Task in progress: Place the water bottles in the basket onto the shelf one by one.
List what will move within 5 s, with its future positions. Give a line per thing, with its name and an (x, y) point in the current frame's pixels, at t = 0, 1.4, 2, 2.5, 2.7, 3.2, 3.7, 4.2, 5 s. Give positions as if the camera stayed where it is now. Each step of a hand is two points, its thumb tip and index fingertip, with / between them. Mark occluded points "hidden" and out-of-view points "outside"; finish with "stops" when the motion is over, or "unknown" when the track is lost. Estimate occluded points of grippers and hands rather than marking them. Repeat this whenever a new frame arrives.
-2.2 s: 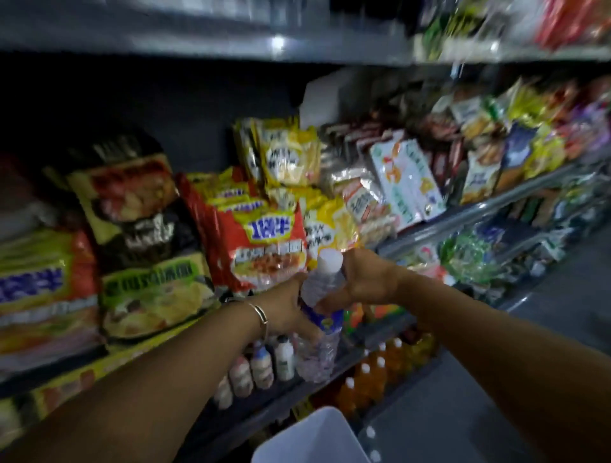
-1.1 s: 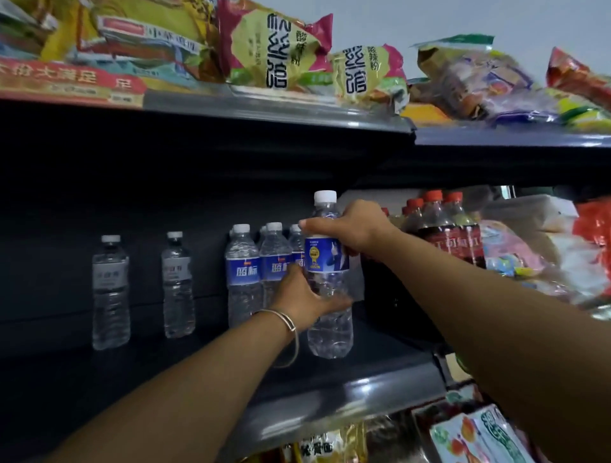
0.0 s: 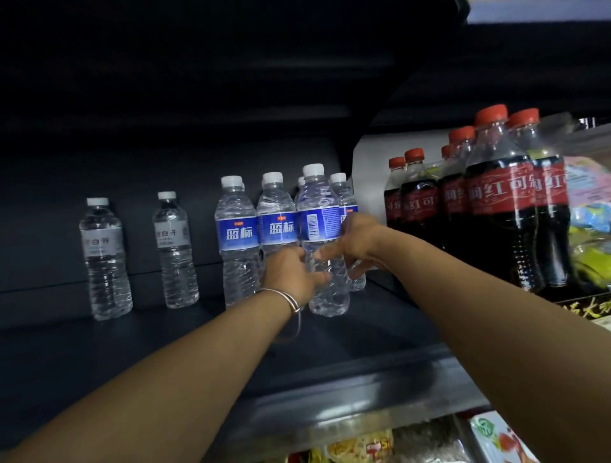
blue-label water bottle: hidden hidden hidden hidden hidden hidden hidden outside (315, 276)
left hand: (332, 275)/(321, 263) (312, 303)/(311, 294) (335, 307)/(332, 279) outside outside outside outside outside (365, 291)/(350, 268)
right hand: (309, 260)/(326, 247) (307, 258)/(330, 248) (351, 292)/(353, 247) outside outside unknown

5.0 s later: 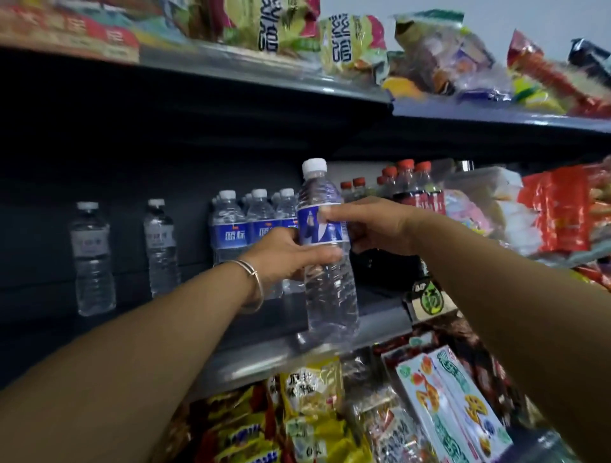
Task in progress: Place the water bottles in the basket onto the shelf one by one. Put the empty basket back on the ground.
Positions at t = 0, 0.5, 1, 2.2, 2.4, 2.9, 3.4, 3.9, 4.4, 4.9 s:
blue-label water bottle: (326, 250) (327, 238) (323, 239) (321, 237) (321, 236) (322, 239) hidden hidden hidden hidden
left hand: (350, 257)/(333, 251) (329, 247)/(312, 246) (323, 256)/(314, 249) (304, 263)/(311, 261) (304, 264)/(314, 259) (335, 277)/(323, 257) outside outside outside outside
right hand: (314, 214)/(316, 231) (305, 222)/(321, 227) (327, 253)/(319, 241) (308, 250)/(322, 243) (308, 249)/(322, 244) (338, 272)/(336, 238) outside outside outside outside

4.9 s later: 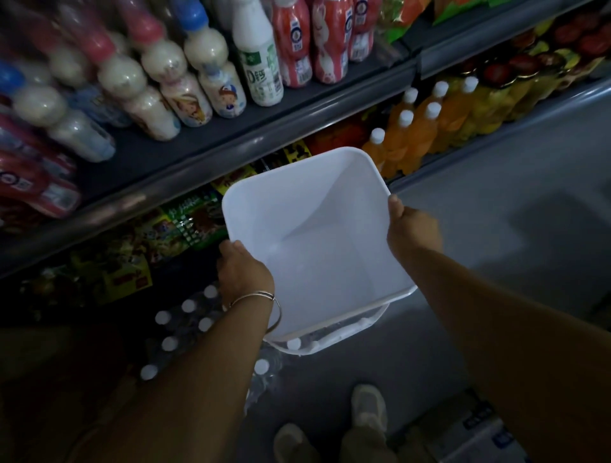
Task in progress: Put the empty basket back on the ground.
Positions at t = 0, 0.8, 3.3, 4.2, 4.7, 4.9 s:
white plastic bucket basket: (318, 246) outside (563, 158) (553, 164) stops
left hand: (231, 240)/(228, 244) (437, 62)/(414, 89) unknown
right hand: (397, 193)/(392, 215) outside outside/(610, 190) outside outside outside

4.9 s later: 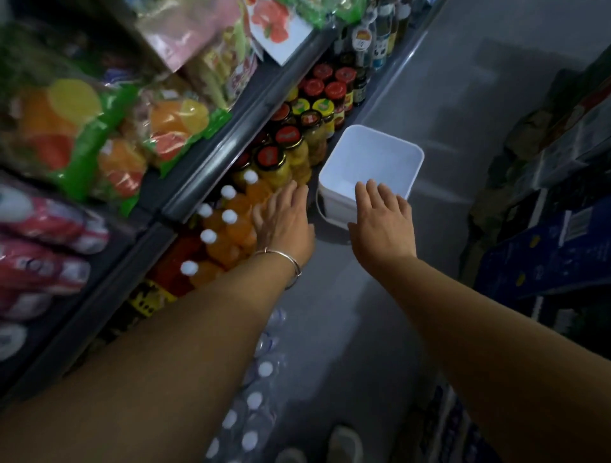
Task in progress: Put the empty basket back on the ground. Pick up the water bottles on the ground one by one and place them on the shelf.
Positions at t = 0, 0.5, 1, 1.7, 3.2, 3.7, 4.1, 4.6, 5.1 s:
left hand: (310, 217)/(302, 176) (210, 352)/(198, 313) (219, 390)/(206, 362) (222, 367)/(215, 346) unknown
right hand: (355, 217)/(361, 178) (256, 342)/(258, 299) (246, 379)/(254, 352) (246, 350)/(249, 335) unknown

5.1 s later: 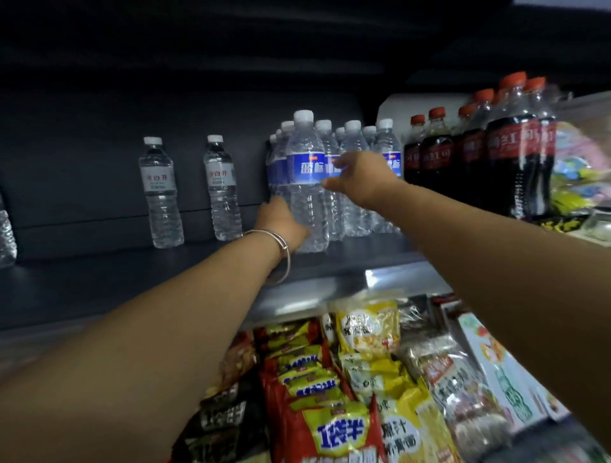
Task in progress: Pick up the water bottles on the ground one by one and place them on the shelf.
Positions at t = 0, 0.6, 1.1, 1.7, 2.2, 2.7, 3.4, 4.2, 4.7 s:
blue-label water bottle: outside outside outside outside outside outside (540, 342) (377, 173) (350, 182)
left hand: (308, 233)/(292, 216) outside outside outside outside outside (588, 359)/(535, 288) (369, 174)/(350, 164) (324, 200)/(326, 192)
right hand: (319, 179)/(336, 163) outside outside outside outside outside (513, 213)/(520, 232) (353, 138)/(366, 147) (324, 155)/(348, 157)

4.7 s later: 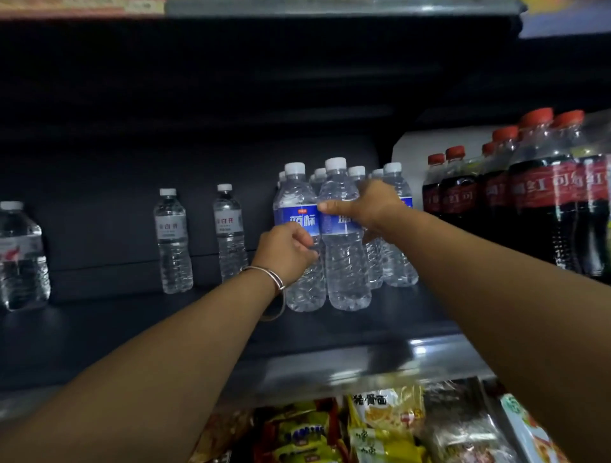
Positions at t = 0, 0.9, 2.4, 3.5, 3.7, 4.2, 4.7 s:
blue-label water bottle: (344, 235) (338, 234) hidden hidden hidden hidden (315, 275)
left hand: (315, 255)/(314, 248) (314, 264)/(315, 248) outside outside outside outside outside
right hand: (312, 208)/(345, 206) (320, 254)/(358, 220) outside outside outside outside (525, 409)/(531, 400)

